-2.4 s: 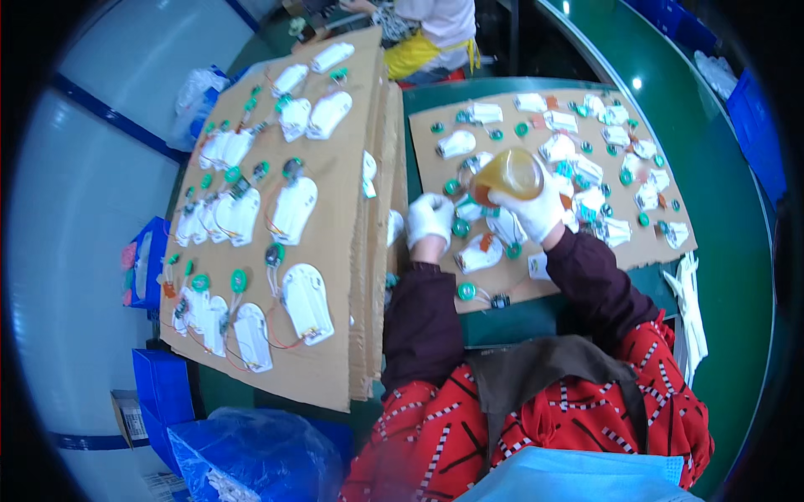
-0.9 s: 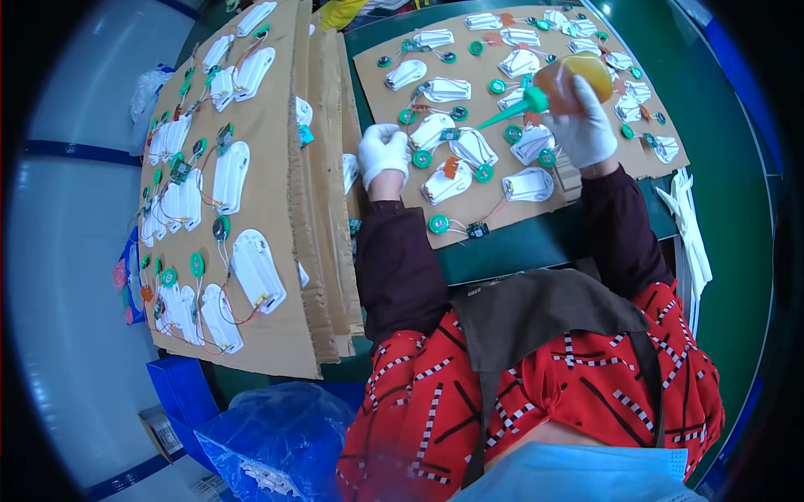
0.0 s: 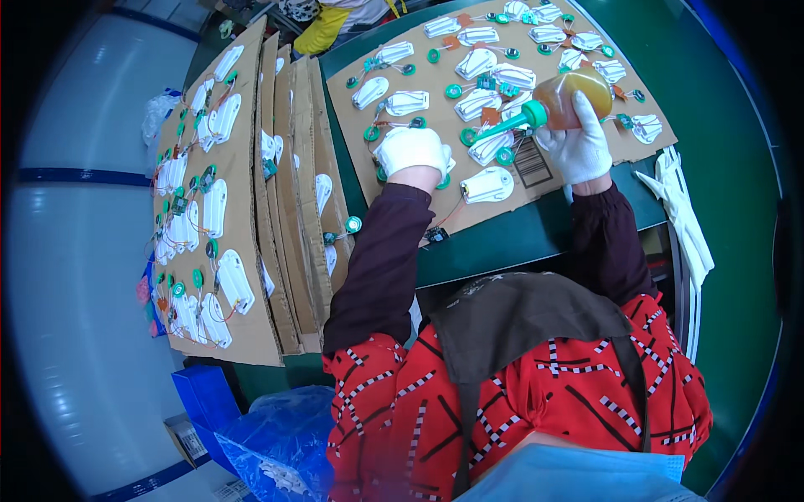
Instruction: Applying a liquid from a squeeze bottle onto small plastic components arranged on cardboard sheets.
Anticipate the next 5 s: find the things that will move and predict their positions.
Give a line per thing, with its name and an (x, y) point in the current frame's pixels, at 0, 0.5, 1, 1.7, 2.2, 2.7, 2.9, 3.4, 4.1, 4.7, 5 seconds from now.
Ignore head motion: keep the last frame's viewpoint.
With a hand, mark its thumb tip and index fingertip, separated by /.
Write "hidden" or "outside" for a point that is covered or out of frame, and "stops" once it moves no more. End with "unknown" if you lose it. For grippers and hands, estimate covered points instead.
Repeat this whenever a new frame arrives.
amber squeeze bottle with green nozzle: (568, 100) (577, 98) (544, 105) (467, 102) (460, 105) (477, 109) (475, 109) (523, 98) (609, 93) (597, 81) (607, 96)
left hand: (442, 148)/(425, 155) (441, 157)/(436, 155) (435, 166)/(441, 150) (430, 182)/(422, 182) (433, 182)/(426, 181) (434, 181)/(428, 179) (433, 182)/(427, 180) (438, 182)/(430, 173) (428, 98)/(418, 94) (419, 89)/(402, 85) (425, 98)/(406, 103)
right hand: (578, 96)/(559, 85) (586, 97)/(571, 87) (548, 102)/(538, 90) (457, 122)/(457, 86) (448, 131)/(451, 89) (466, 133)/(471, 90) (465, 133)/(469, 91) (519, 108)/(512, 90) (621, 93)/(603, 76) (606, 80)/(590, 67) (611, 104)/(602, 86)

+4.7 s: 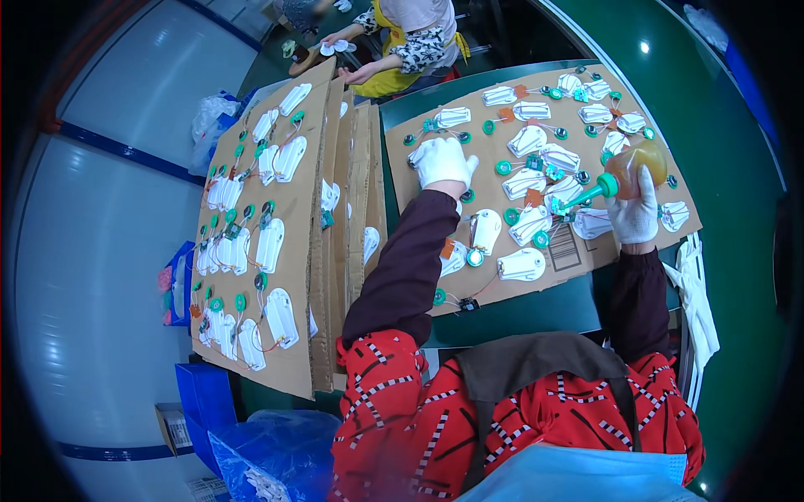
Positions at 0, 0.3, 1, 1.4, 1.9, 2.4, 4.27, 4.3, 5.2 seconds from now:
amber squeeze bottle with green nozzle: (633, 171) (641, 185) (643, 186) (644, 187) (644, 186) (644, 185) (650, 189) (650, 189) (660, 211)
left hand: (470, 160)/(455, 152) (474, 169)/(456, 170) (452, 166)/(453, 162) (464, 161)/(457, 156) (472, 163)/(469, 155) (469, 160)/(465, 157) (386, 83)/(369, 79) (381, 83)/(369, 82) (358, 77)/(335, 76)
right hand: (641, 171)/(629, 155) (643, 194)/(637, 173) (654, 189)/(636, 174) (654, 190)/(636, 174) (654, 185)/(636, 173) (654, 186)/(637, 174) (662, 197)/(644, 179) (662, 200)/(644, 181) (658, 219)/(667, 205)

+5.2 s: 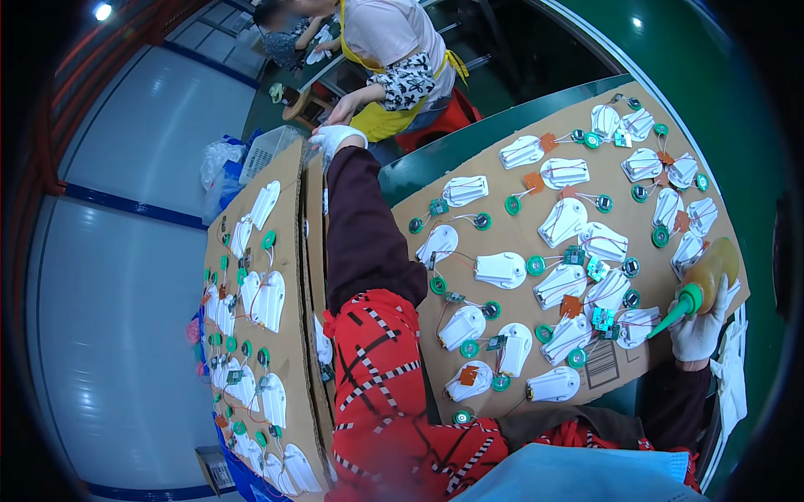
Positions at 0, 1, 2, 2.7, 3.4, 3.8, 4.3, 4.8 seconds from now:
amber squeeze bottle with green nozzle: (707, 276) (706, 271) (707, 268) (705, 265) (705, 261) (695, 257) (693, 254) (699, 261)
left hand: (342, 134)/(316, 137) (341, 129)/(336, 129) (411, 113)/(400, 101) (380, 118)/(382, 117) (366, 133)/(370, 128) (360, 134)/(359, 143) (357, 128)/(357, 136) (372, 140)/(366, 136)
right hand: (705, 289)/(715, 264) (692, 296)/(708, 263) (716, 275)/(698, 257) (716, 275)/(706, 256) (695, 282)/(704, 253) (707, 265)/(693, 244) (703, 263)/(689, 242) (712, 264)/(692, 247)

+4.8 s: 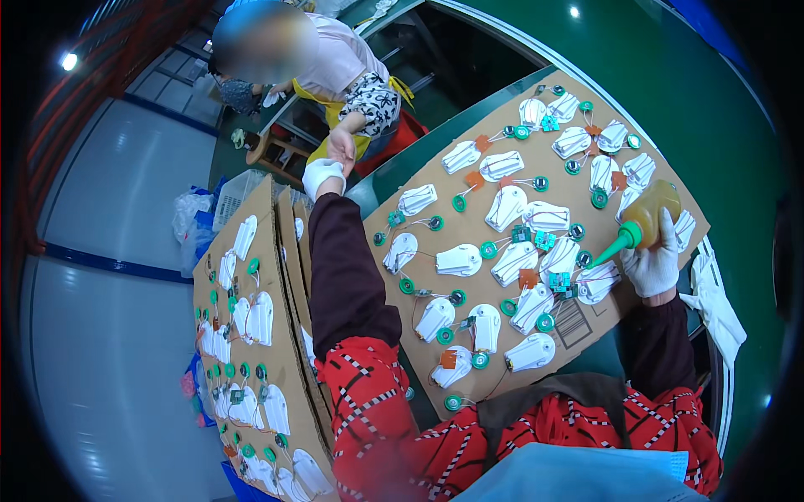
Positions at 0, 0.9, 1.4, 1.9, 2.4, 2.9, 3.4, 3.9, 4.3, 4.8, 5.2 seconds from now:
amber squeeze bottle with green nozzle: (649, 213) (656, 211) (566, 207) (452, 210) (447, 218) (443, 225) (441, 229) (457, 231) (464, 231) (469, 225) (470, 226)
left hand: (338, 165)/(332, 163) (369, 170)/(367, 158) (433, 251)/(432, 238) stops
right hand: (662, 212)/(640, 203) (672, 213)/(647, 197) (579, 222)/(565, 175) (439, 237)/(442, 191) (433, 238)/(438, 187) (427, 243)/(437, 188) (426, 247)/(435, 194) (440, 254)/(450, 207) (451, 249)/(454, 210) (456, 237)/(459, 196) (457, 240)/(458, 202)

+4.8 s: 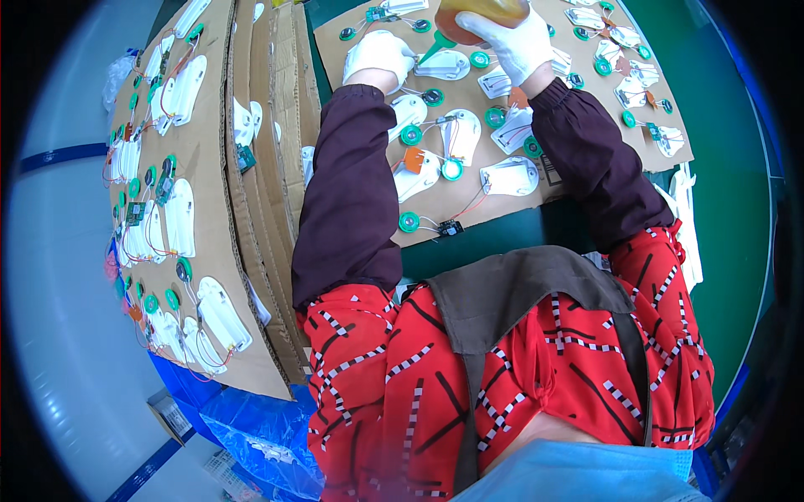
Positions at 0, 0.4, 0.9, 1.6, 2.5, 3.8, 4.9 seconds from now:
amber squeeze bottle with green nozzle: (477, 15) (479, 16) (561, 10) outside outside outside outside
left hand: (408, 59)/(407, 57) (409, 59)/(408, 56) (400, 59)/(404, 40) (408, 8)/(400, 5) outside outside outside
right hand: (462, 18)/outside (463, 21)/outside outside outside outside outside outside

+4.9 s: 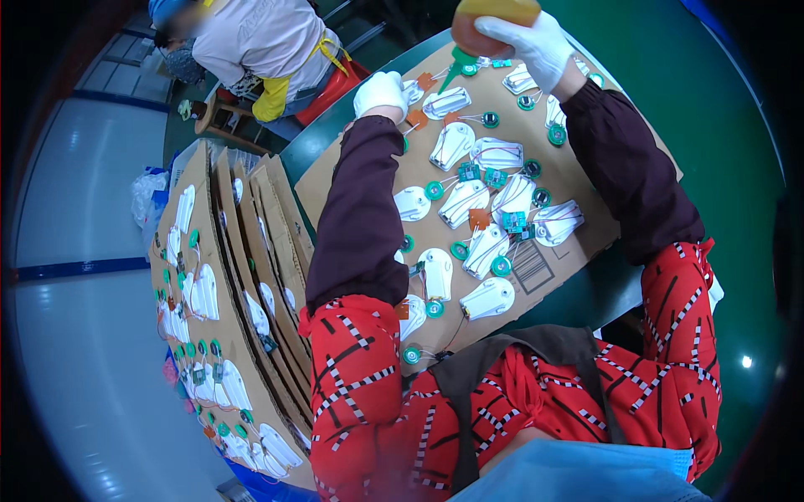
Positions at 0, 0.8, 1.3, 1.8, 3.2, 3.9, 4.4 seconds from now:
amber squeeze bottle with green nozzle: (490, 21) (394, 56) (388, 58) (384, 65) (394, 63) stops
left hand: (407, 89)/(397, 88) (371, 110)/(369, 111) (376, 110)/(373, 112) (380, 104)/(370, 116) (378, 117)/(369, 116) stops
right hand: (479, 23)/outside (383, 65)/(385, 33) (378, 74)/(383, 42) (374, 82)/(381, 50) (382, 73)/(390, 44) stops

